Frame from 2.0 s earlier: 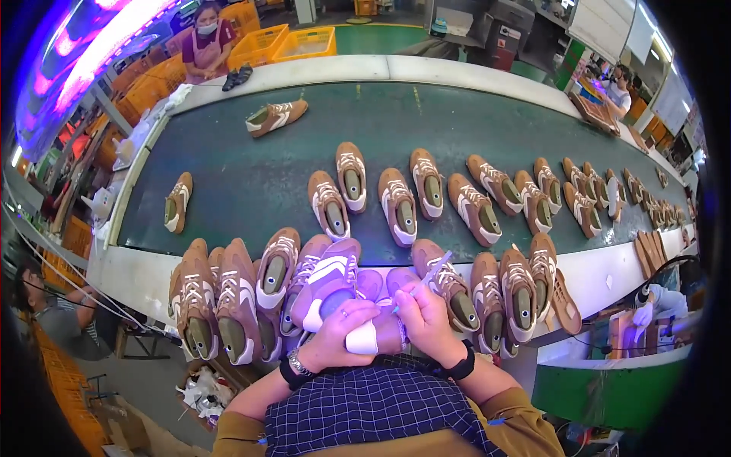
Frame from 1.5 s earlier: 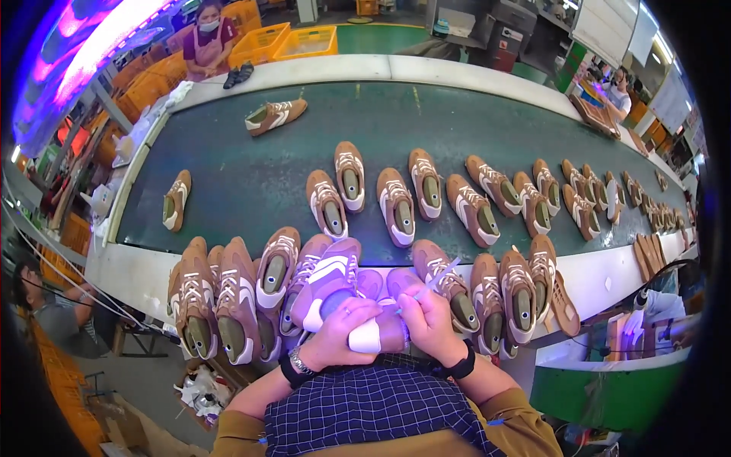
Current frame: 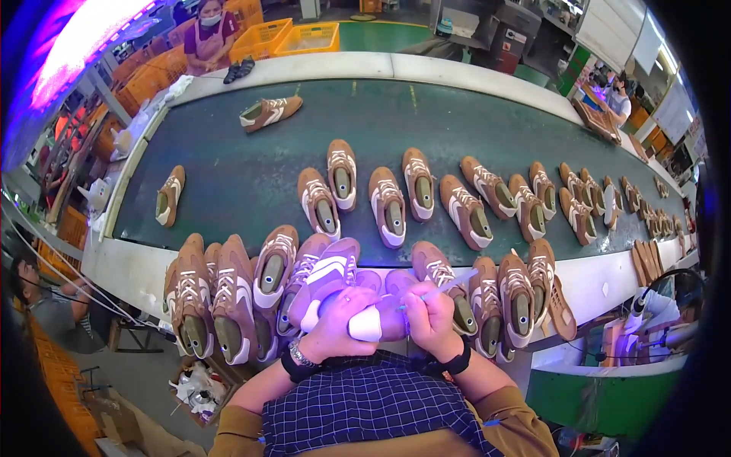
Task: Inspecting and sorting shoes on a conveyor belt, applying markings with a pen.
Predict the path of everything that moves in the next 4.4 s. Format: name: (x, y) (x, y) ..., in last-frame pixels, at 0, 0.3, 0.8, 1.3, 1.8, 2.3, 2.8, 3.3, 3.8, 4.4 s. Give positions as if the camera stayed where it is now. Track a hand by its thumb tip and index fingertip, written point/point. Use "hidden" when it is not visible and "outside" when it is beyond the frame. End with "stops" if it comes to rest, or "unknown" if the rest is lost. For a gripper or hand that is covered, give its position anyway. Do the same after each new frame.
brown sneaker with white heel: (378, 321) (382, 321) (386, 317) (391, 317) (394, 312) (401, 316) (405, 316) (443, 337) (435, 356) (479, 323)
brown sneaker with white heel: (323, 281) (323, 281) (323, 281) (323, 281) (323, 281) (323, 281) (323, 281) (323, 281) (356, 287) (376, 303)
thin silver marking pen: (441, 288) (446, 291) (453, 301) (459, 311) (456, 325) (458, 291) (471, 291) hidden hidden hidden
left hand: (375, 341)/(379, 299) (377, 341)/(381, 299) (382, 339)/(386, 297) (386, 337)/(390, 297) (389, 333)/(392, 289) (394, 338)/(400, 296) (397, 338)/(404, 295) (422, 360)/(442, 318) (360, 325)/(328, 276) (360, 348)/(378, 309)
right hand: (406, 299)/(404, 298) (412, 302)/(407, 302) (415, 306)/(413, 306) (422, 312)/(419, 312) (420, 324)/(420, 322) (432, 295)/(428, 297) (436, 300)/(432, 304) (450, 320)/(426, 332) (451, 347)/(420, 346) (492, 326)/(437, 298)

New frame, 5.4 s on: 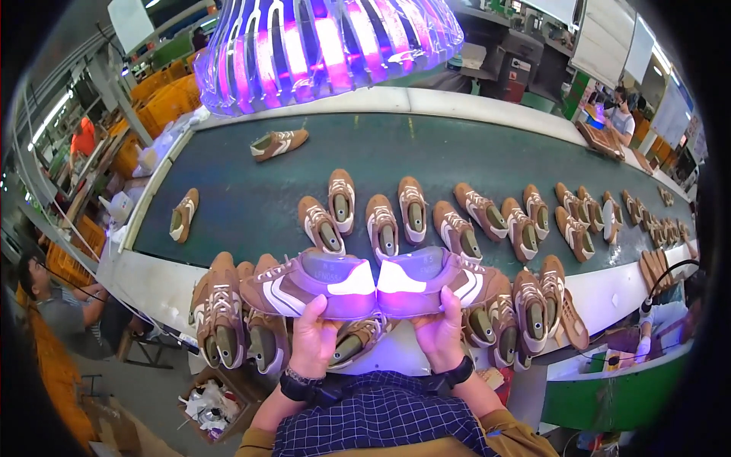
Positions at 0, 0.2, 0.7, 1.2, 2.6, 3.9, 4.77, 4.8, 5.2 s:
brown sneaker with white heel: (440, 286) (440, 285) (443, 287) (451, 286) (313, 127) stops
brown sneaker with white heel: (311, 287) (314, 286) (318, 287) (318, 288) (234, 185) stops
brown sneaker with white heel: (320, 225) (320, 225) (320, 225) (320, 225) (314, 225) (280, 290) (412, 318) (411, 321) (379, 303)
brown sneaker with white heel: (340, 201) (340, 201) (340, 201) (340, 201) (340, 201) (365, 203) (465, 312) (464, 316) (492, 296)
left hand: (322, 298)/(325, 279) (325, 297)/(328, 278) (330, 297)/(335, 278) (338, 303)/(331, 276) (285, 287)/(289, 276) (266, 305)/(288, 287) (388, 312)/(412, 293) (389, 312)/(413, 296) (346, 294)/(357, 271)
right hand: (447, 288)/(428, 275) (449, 288)/(428, 277) (451, 291)/(432, 279) (454, 295)/(436, 283) (331, 247)/(341, 240) (380, 210)/(372, 209) (483, 313)/(458, 307) (480, 314)/(457, 309) (515, 288)/(497, 275)

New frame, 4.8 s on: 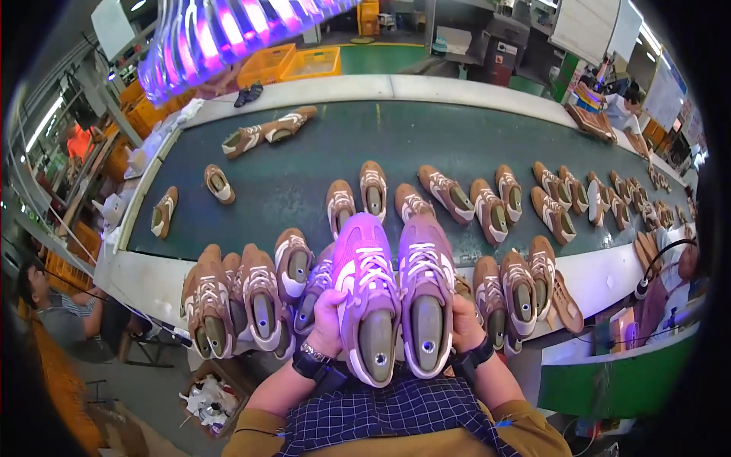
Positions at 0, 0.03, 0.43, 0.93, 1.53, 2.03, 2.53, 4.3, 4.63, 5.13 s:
brown sneaker with white heel: (367, 297) (366, 300) (333, 281) (323, 278) (321, 277) (320, 279) (331, 296) (346, 307) stops
brown sneaker with white heel: (426, 292) (425, 296) (452, 276) (452, 275) (446, 275) (451, 276) (437, 302) (423, 310) (425, 296) (436, 351)
thin silver marking pen: hidden hidden hidden hidden hidden hidden hidden (457, 329) (462, 312) (476, 293)
left hand: (343, 291)/(370, 273) (345, 291)/(372, 277) (302, 274)/(315, 254) (299, 280)/(314, 262) (297, 279)/(311, 261) (301, 277)/(310, 262) (324, 298)/(330, 284) (418, 335)/(419, 282) (427, 323)/(419, 270) (421, 361)/(433, 313)
right hand: (442, 293)/(419, 288) (441, 294)/(419, 290) (474, 267)/(457, 255) (469, 272)/(450, 261) (464, 272)/(445, 260) (463, 276)/(449, 262) (456, 287)/(431, 284) (434, 339)/(442, 312) (438, 324)/(453, 302) (461, 293)/(451, 296)

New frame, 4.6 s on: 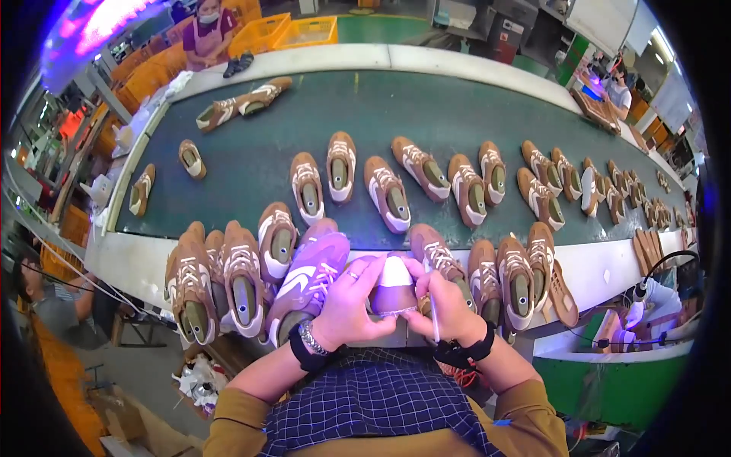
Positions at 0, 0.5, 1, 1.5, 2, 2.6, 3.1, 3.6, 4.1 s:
brown sneaker with white heel: (392, 287) (402, 345) (395, 329) (396, 333) (398, 337) (406, 327) (407, 318) (412, 309) (416, 299)
thin silver marking pen: (433, 306) (448, 287) (464, 266) (455, 291) (453, 287) (470, 296) (477, 299) (484, 298) (486, 296)
left hand: (393, 315)/(386, 258) (388, 353)/(401, 304) (389, 345)/(397, 307) unknown
right hand: (406, 316)/(423, 294) (434, 284)/(423, 286) (436, 275)/(428, 271) (425, 303)/(425, 303) (425, 301)/(427, 299) (437, 305)/(439, 303) (441, 303)/(443, 301) (446, 299)/(450, 297) (449, 292)/(454, 290)

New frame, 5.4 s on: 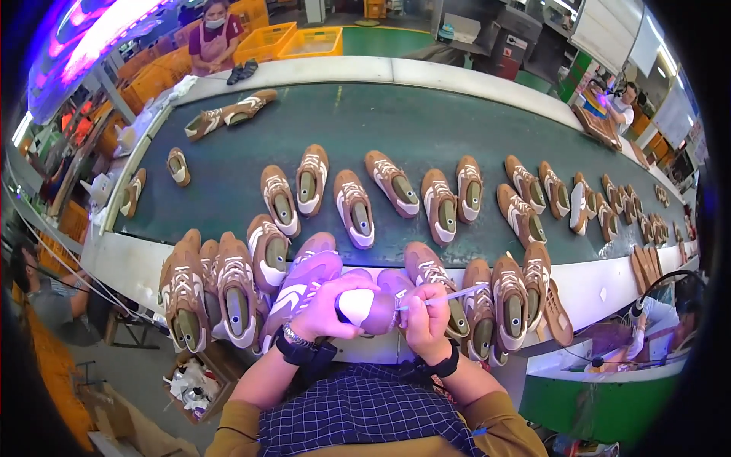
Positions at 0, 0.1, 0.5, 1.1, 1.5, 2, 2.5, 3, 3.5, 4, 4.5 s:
brown sneaker with white heel: (299, 297) (299, 297) (299, 297) (299, 297) (299, 297) (322, 298) (319, 280) (315, 250) (304, 263) (310, 260) (316, 265)
brown sneaker with white heel: (368, 308) (370, 309) (378, 311) (385, 315) (412, 332) (417, 352) (442, 301) (447, 290) (485, 279) (497, 277) (498, 277)
thin silver marking pen: (444, 297) (443, 297) (450, 296) (456, 291) (455, 311) hidden hidden hidden hidden hidden hidden
left hand: (361, 336)/(378, 289) (363, 335)/(379, 290) (369, 336)/(385, 291) (375, 336)/(391, 294) (398, 352)/(416, 308) (323, 345)/(295, 296) (313, 334)/(312, 286) (305, 301)/(325, 256) (298, 275)/(300, 248) (314, 271)/(315, 249) (321, 273)/(320, 252)
right hand: (410, 301)/(412, 300) (408, 301)/(411, 300) (412, 303)/(414, 304) (419, 298)/(422, 299) (438, 309)/(419, 315) (436, 342)/(413, 348) (455, 320)/(426, 301) (449, 314)/(421, 277) (462, 277)/(436, 256) (464, 278)/(440, 263) (466, 278)/(443, 264)

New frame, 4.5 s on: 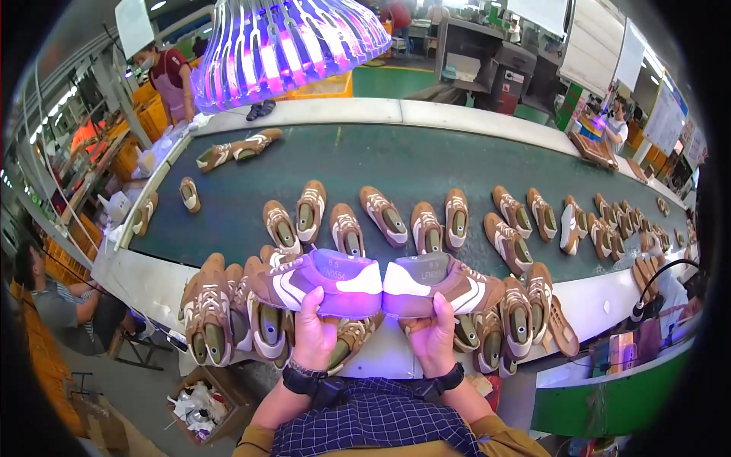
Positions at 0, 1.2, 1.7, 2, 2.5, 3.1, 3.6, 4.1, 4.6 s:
brown sneaker with white heel: (318, 286) (319, 286) (326, 302) (246, 203) (217, 193) stops
brown sneaker with white heel: (441, 288) (457, 285) (399, 290) (323, 187) (251, 135) stops
brown sneaker with white heel: (282, 271) (282, 271) (282, 271) (282, 271) (267, 259) (227, 232) (148, 241) (179, 276) (160, 250)
brown sneaker with white heel: (280, 226) (280, 226) (280, 226) (280, 226) (280, 226) (280, 226) (275, 226) (286, 232) (249, 273)
left hand: (319, 289)/(319, 273) (328, 296)/(320, 272) (304, 302)/(317, 283) (206, 201)/(230, 199) (280, 330)/(263, 292) (283, 316)/(259, 279) (160, 246)/(152, 235) (189, 283)/(176, 278) (217, 260)/(233, 239)
right hand: (441, 296)/(422, 284) (445, 302)/(427, 290) (441, 307)/(416, 286) (382, 181)/(360, 173) (313, 294)/(325, 265) (325, 246)/(320, 242) (262, 240)/(271, 221) (273, 231)/(287, 218) (259, 217)/(253, 214)

